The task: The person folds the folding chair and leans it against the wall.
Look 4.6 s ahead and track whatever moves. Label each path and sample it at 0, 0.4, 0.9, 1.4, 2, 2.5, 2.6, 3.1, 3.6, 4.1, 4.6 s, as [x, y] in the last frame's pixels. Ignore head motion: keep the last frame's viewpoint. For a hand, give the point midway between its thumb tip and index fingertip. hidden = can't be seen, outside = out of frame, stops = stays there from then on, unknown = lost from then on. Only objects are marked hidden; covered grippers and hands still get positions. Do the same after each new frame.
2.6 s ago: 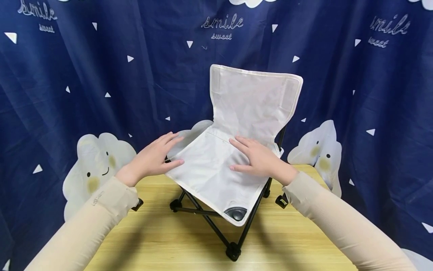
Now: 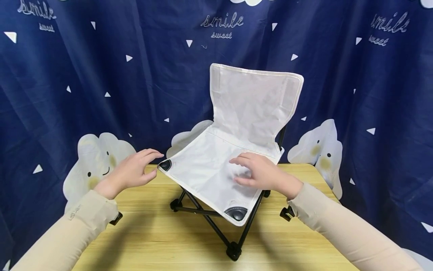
left hand: [157, 163] [160, 167] [161, 169] stops
right hand: [231, 171] [230, 175] [230, 180] [233, 184] [234, 189] [232, 196] [232, 198] [232, 206] [233, 218] [233, 224] [233, 226]

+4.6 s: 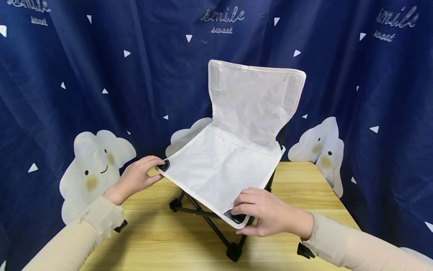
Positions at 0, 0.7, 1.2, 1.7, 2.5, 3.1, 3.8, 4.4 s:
left hand: [161, 170] [161, 169] [163, 167] [165, 165] [169, 161] [171, 159] [173, 157] [175, 155]
right hand: [233, 225] [234, 225] [234, 224] [233, 221] [234, 212] [234, 206] [234, 202] [234, 197]

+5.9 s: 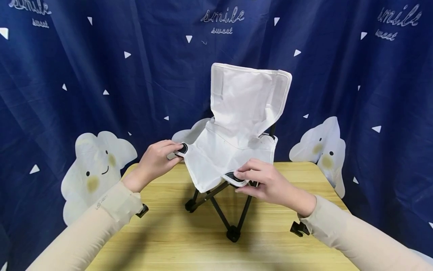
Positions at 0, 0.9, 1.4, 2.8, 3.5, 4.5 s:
left hand: [180, 152] [183, 150] [184, 151] [187, 150] [189, 149] [193, 147]
right hand: [234, 186] [234, 182] [234, 181] [234, 177] [234, 173] [233, 167]

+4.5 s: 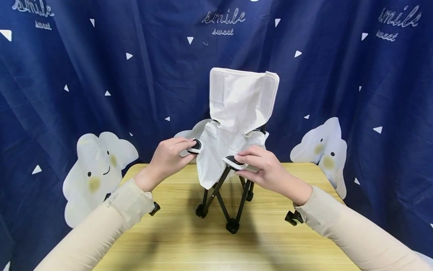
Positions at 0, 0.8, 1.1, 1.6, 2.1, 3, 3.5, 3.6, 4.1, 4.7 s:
left hand: [194, 148] [198, 148] [198, 148] [202, 148] [206, 148] [210, 149] stops
right hand: [234, 168] [233, 163] [234, 162] [234, 161] stops

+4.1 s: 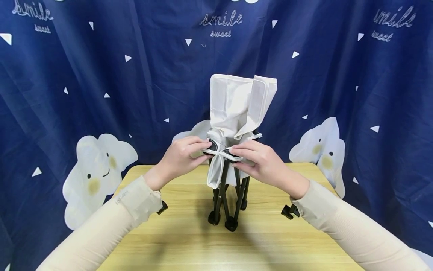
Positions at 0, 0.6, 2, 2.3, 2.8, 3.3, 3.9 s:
right hand: [231, 159] [231, 159] [237, 152] stops

